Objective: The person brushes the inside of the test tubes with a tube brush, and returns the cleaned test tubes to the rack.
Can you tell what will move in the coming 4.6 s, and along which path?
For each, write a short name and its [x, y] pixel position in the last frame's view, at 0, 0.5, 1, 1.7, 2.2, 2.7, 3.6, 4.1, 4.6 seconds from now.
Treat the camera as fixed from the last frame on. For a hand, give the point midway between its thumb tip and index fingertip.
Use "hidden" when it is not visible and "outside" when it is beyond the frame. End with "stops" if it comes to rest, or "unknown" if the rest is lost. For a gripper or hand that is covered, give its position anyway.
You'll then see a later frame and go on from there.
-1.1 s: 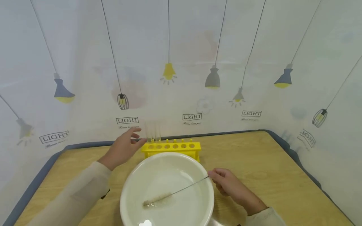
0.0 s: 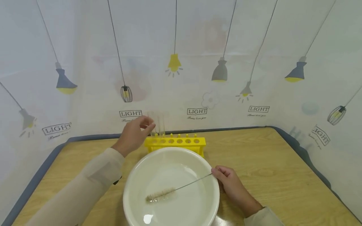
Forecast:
wire tube brush with beige bristles: [183, 186] [182, 186] [182, 186] [181, 187] [183, 186] [185, 185] [191, 179] [194, 176] [203, 162]
clear glass test tube: [152, 127] [143, 123] [141, 123] [131, 137] [130, 172] [128, 184] stops
left hand: [157, 124] [147, 118] [145, 118] [139, 129] [149, 164] [149, 172] stops
right hand: [213, 171] [210, 171] [209, 171] [209, 169] [212, 166] [215, 167] [222, 164] [225, 161] [236, 150]

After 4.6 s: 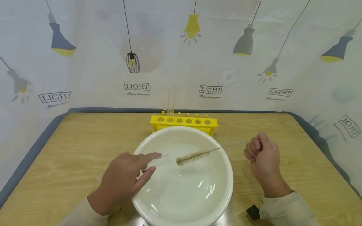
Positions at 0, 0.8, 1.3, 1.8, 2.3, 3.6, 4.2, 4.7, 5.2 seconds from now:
wire tube brush with beige bristles: [217, 149] [217, 147] [217, 146] [215, 147] [214, 148] [207, 152] [203, 153] [198, 155] [194, 156]
left hand: [160, 158] [160, 157] [160, 158] [160, 158] [160, 157] [167, 159] stops
right hand: [256, 138] [259, 140] [260, 140] [260, 140] [261, 140] [253, 144] [247, 147] [239, 150] [234, 152]

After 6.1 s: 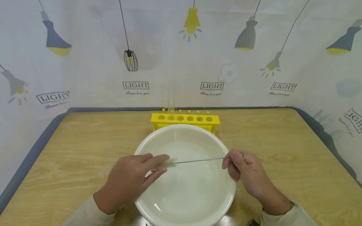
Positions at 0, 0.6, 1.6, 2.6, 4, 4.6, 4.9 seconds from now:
wire tube brush with beige bristles: [186, 162] [178, 168] [169, 172] stops
clear glass test tube: [138, 167] [140, 168] [141, 169] [145, 169] [150, 169] [151, 170] [152, 171]
left hand: [169, 161] [170, 164] [172, 167] [168, 166] [170, 167] stops
right hand: [227, 157] [217, 167] [206, 175] [204, 174] [206, 176] [212, 174] [213, 173]

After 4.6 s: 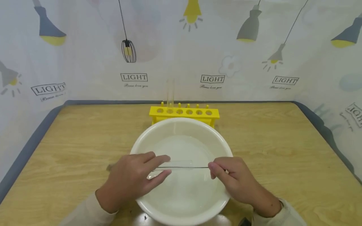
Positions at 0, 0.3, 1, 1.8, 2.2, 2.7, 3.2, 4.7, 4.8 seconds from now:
wire tube brush with beige bristles: [168, 167] [169, 167] [172, 166] [175, 165] [177, 164] [179, 161] [185, 158] [189, 150] [189, 150]
clear glass test tube: [150, 165] [151, 166] [152, 166] [152, 166] [152, 165] [150, 164] [148, 163] [133, 155] [132, 155]
left hand: [171, 164] [171, 163] [172, 164] [171, 163] [169, 162] [168, 161] [167, 160] [152, 152] [151, 153]
right hand: [211, 169] [212, 168] [215, 166] [218, 164] [221, 162] [223, 160] [231, 156] [237, 149] [237, 150]

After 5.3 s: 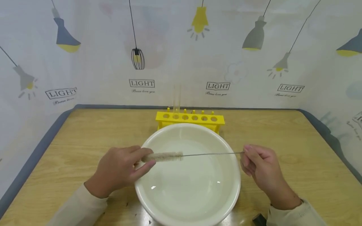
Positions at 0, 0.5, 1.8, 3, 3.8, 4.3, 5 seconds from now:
wire tube brush with beige bristles: [195, 154] [199, 152] [207, 149] [209, 156] [198, 160] [194, 161] [192, 161]
clear glass test tube: [135, 159] [134, 157] [133, 156] [137, 165] [138, 167] stops
left hand: [154, 157] [154, 155] [151, 155] [158, 163] stops
right hand: [243, 155] [249, 152] [256, 148] [258, 147] [245, 151] [242, 153] [240, 155]

